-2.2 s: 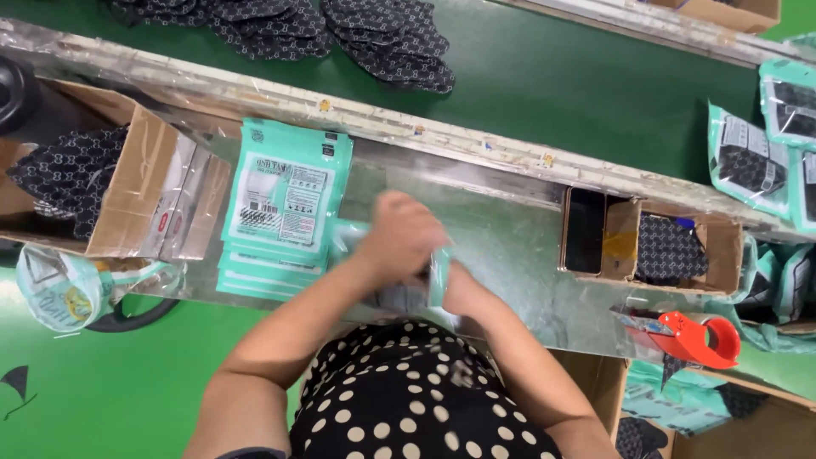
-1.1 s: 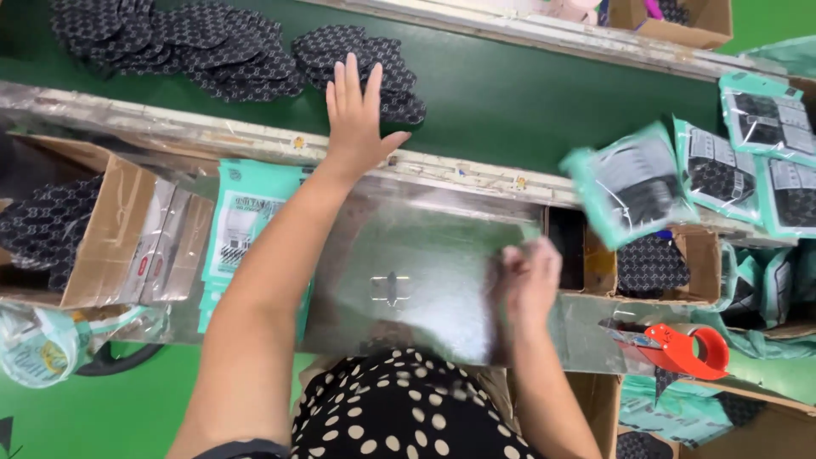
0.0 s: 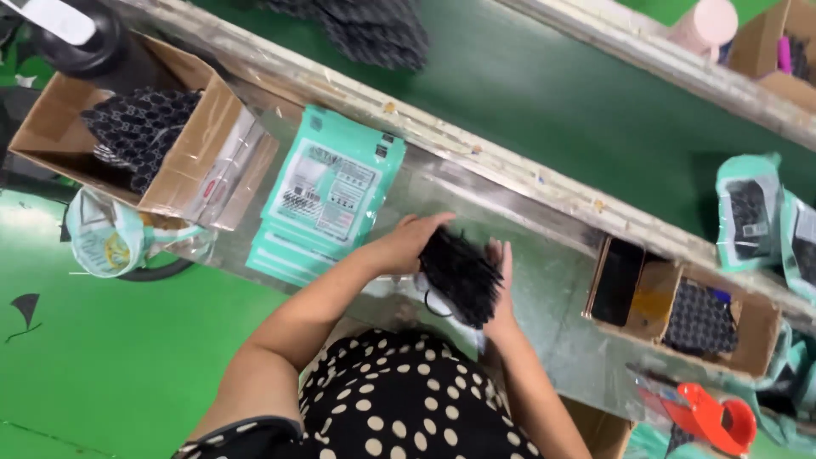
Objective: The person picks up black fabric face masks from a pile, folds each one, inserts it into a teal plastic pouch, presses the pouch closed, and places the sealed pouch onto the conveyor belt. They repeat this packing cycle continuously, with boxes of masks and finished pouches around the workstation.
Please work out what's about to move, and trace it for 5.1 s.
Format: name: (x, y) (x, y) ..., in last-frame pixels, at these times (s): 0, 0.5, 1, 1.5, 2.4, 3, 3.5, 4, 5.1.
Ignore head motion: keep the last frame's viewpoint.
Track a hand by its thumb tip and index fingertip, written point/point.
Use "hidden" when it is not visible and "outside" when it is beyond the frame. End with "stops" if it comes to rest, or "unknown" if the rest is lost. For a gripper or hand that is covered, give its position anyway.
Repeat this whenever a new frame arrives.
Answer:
teal plastic pouch: (334, 182) (333, 182) (382, 182) (434, 241) (454, 265) (457, 266) (705, 201) outside outside
teal plastic pouch: hidden hidden hidden (366, 170) (366, 170) (366, 170) (366, 170) (366, 170) (338, 175)
stack of black patterned masks: (459, 274) (476, 258) (486, 253) (495, 251) (449, 271) (451, 269) hidden hidden hidden
stack of black patterned masks: (376, 32) (376, 32) (376, 32) (376, 32) (376, 32) (376, 32) (486, 52) (548, 247) (482, 254)
left hand: (433, 269)/(456, 222) (364, 158)/(357, 134) (411, 213)/(420, 198) (453, 228)/(455, 212) (469, 249)/(466, 239) (468, 248)/(463, 235) (504, 114)/(494, 41) (485, 259)/(523, 254) (356, 146)/(349, 127)
right hand: (451, 289)/(456, 257) (469, 283)/(470, 263) (463, 280)/(472, 264) (464, 271)/(471, 245) (475, 274)/(470, 258) (477, 263)/(481, 259) (580, 258)/(575, 243) (527, 247)/(562, 218) (472, 272)/(477, 269)

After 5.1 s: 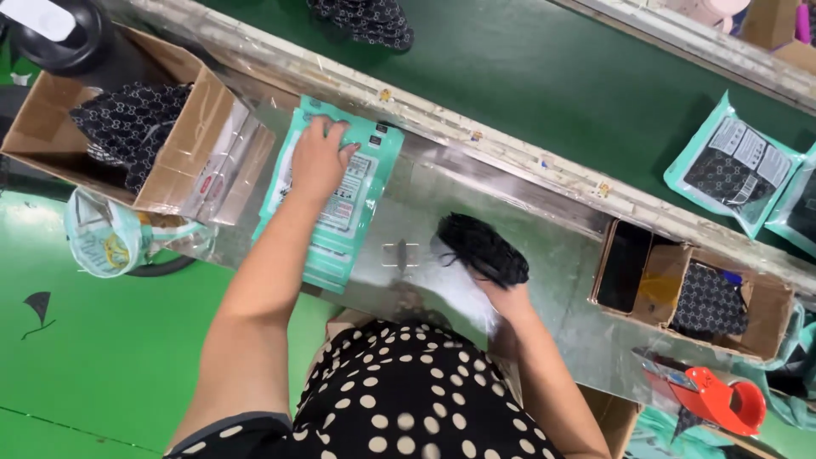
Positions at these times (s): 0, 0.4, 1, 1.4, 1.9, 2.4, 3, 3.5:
teal plastic pouch: (334, 172) (352, 180) (418, 234) (423, 271) (440, 285) (449, 280) (619, 206) (736, 207)
stack of black patterned masks: (483, 249) (483, 261) (496, 247) (441, 280) (435, 293) (446, 289) hidden hidden
left hand: (352, 141)/(344, 122) (379, 176)/(369, 170) (450, 222)/(448, 195) (458, 239)/(454, 241) (469, 269)/(465, 260) (463, 259)/(470, 256) (445, 214)/(456, 176) (442, 229)/(459, 207)
right hand: (474, 266)/(479, 262) (505, 257)/(500, 250) (461, 269)/(470, 244) (456, 278)/(448, 258) (476, 275)/(487, 241) (472, 262)/(473, 258) (631, 258)/(617, 247) (522, 244)/(541, 182)

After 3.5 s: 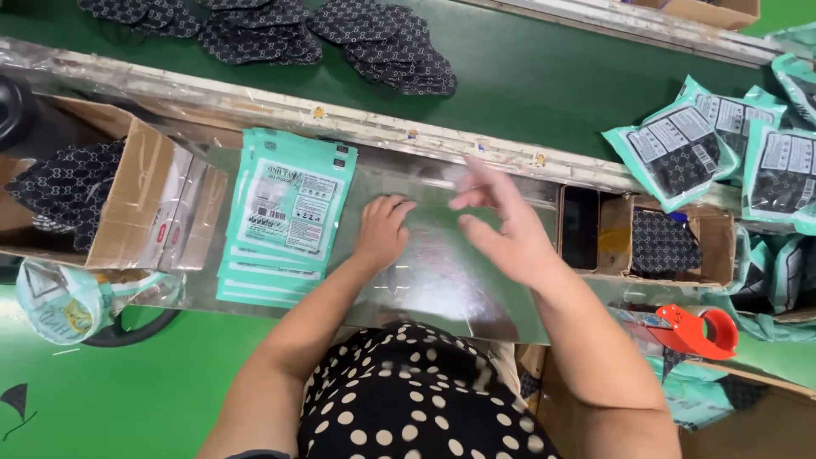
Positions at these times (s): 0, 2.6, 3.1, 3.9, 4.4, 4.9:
stack of black patterned masks: (386, 46) (386, 46) (383, 48) (379, 50) (484, 232) (426, 244)
right hand: (465, 225)/(468, 163) (434, 243)/(436, 228) (433, 247)/(436, 232) (429, 249)/(431, 234) (483, 236)/(488, 204) (426, 285)/(437, 246)

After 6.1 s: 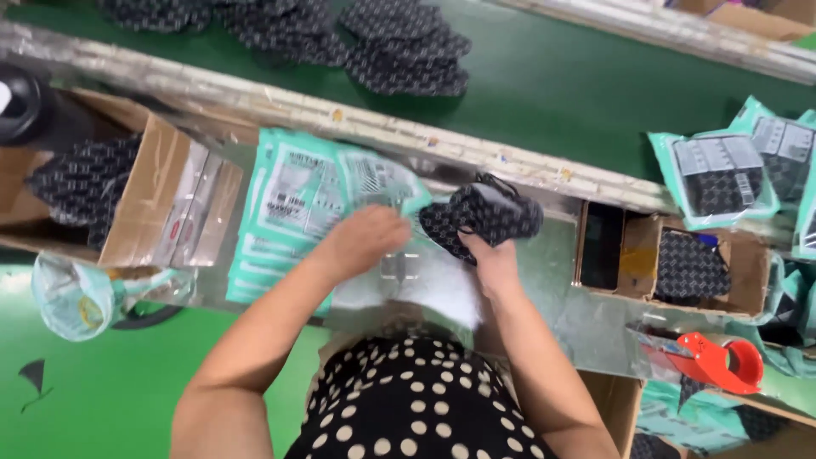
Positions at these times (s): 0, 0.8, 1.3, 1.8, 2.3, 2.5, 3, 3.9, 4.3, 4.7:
teal plastic pouch: (380, 194) (409, 267) (430, 263) (438, 259) (595, 145) (749, 102) stops
teal plastic pouch: (300, 191) (300, 191) (300, 191) (300, 191) (300, 191) (300, 191) (300, 191) (309, 184) (313, 187) (375, 204)
stack of black patterned masks: (481, 219) (417, 274) (418, 265) (423, 258) hidden hidden hidden hidden hidden hidden
stack of black patterned masks: (405, 48) (405, 48) (405, 48) (405, 48) (405, 48) (403, 19) (451, 222) (454, 245) (461, 237) (484, 217)
left hand: (395, 247)/(405, 239) (438, 237)/(443, 237) (437, 240)/(436, 232) (426, 231)/(423, 228) (425, 107)/(412, 51) (422, 65)/(416, 29) (428, 257)/(422, 180) (341, 157)/(340, 141) (333, 164)/(322, 156) (398, 234)/(410, 226)
right hand: (459, 239)/(462, 225) (420, 277)/(416, 262) (442, 245)/(442, 238) (442, 242)/(446, 237) (539, 214)/(532, 212) (505, 229)/(507, 216) (446, 250)/(479, 196) (451, 257)/(448, 240) (457, 261)/(458, 239) (458, 236)/(460, 224)

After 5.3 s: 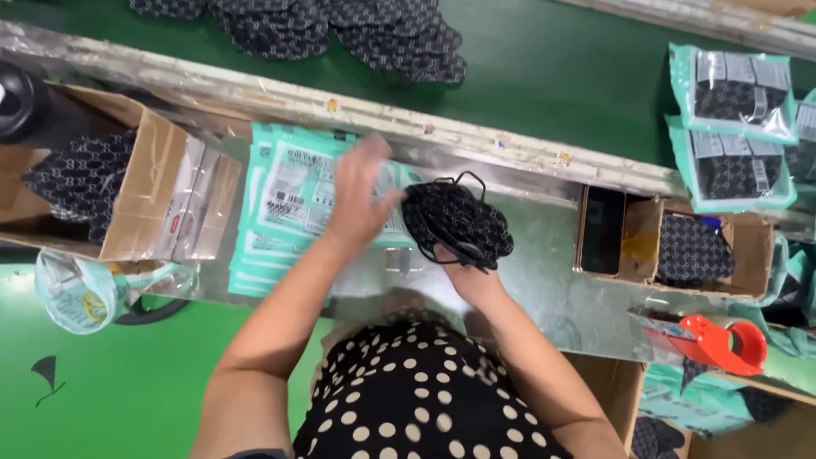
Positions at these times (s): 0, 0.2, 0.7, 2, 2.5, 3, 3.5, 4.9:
teal plastic pouch: (376, 208) (358, 214) (387, 227) (420, 255) (587, 139) (701, 101) stops
teal plastic pouch: hidden hidden (305, 185) (305, 185) (305, 185) (305, 185) (305, 185) (367, 190)
stack of black patterned masks: (456, 224) (459, 222) (442, 240) (416, 258) hidden hidden hidden hidden
stack of black patterned masks: (402, 38) (402, 38) (402, 38) (402, 38) (402, 38) (478, 150) (452, 228) (468, 211)
left hand: (404, 196)/(395, 167) (390, 177)/(390, 172) (425, 209)/(421, 206) (421, 226)/(415, 222) (410, 94)/(394, 66) (446, 183)/(470, 173) (436, 260)/(443, 200) (390, 238)/(404, 228)
right hand: (439, 244)/(436, 232) (440, 240)/(437, 228) (425, 259)/(423, 247) (449, 244)/(455, 240) (549, 214)/(542, 204) (492, 214)/(512, 180) (455, 258)/(488, 211) (454, 236)/(455, 223)

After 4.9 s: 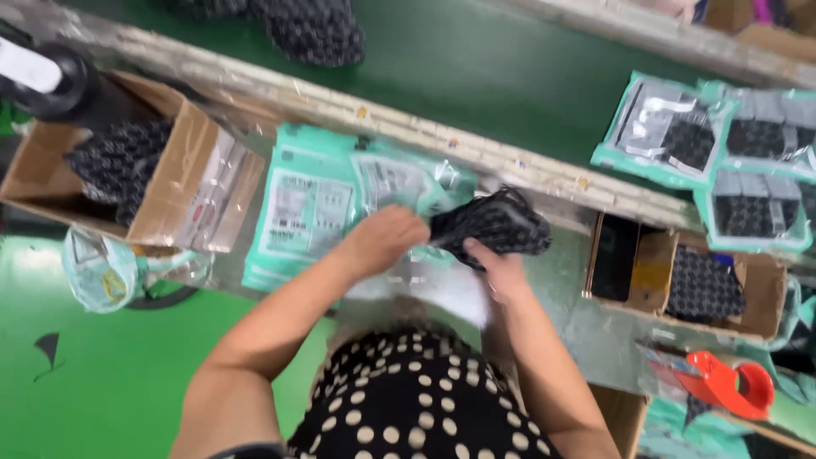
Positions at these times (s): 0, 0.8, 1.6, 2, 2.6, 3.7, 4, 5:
teal plastic pouch: (395, 198) (404, 257) (421, 296) (426, 294) (430, 295) (438, 284) (448, 295) (727, 133)
teal plastic pouch: (427, 185) (427, 218) (427, 218) (427, 218) (427, 218) (427, 218) (427, 218) (378, 228)
stack of black patterned masks: (491, 227) (463, 256) (424, 304) (419, 300) (424, 301) (434, 285) (433, 279) hidden
left hand: (406, 244)/(420, 236) (419, 232)/(420, 229) (460, 261)/(449, 256) (439, 276)/(436, 263) (443, 271)/(439, 261) (438, 264)/(434, 257) (434, 256)/(432, 247) (353, 212)/(351, 196)
right hand: (469, 248)/(470, 236) (436, 280)/(439, 250) (425, 303)/(423, 295) (456, 280)/(467, 245) (454, 272)/(452, 266) (454, 278)/(458, 267) (470, 278)/(473, 274) (492, 263)/(493, 258)

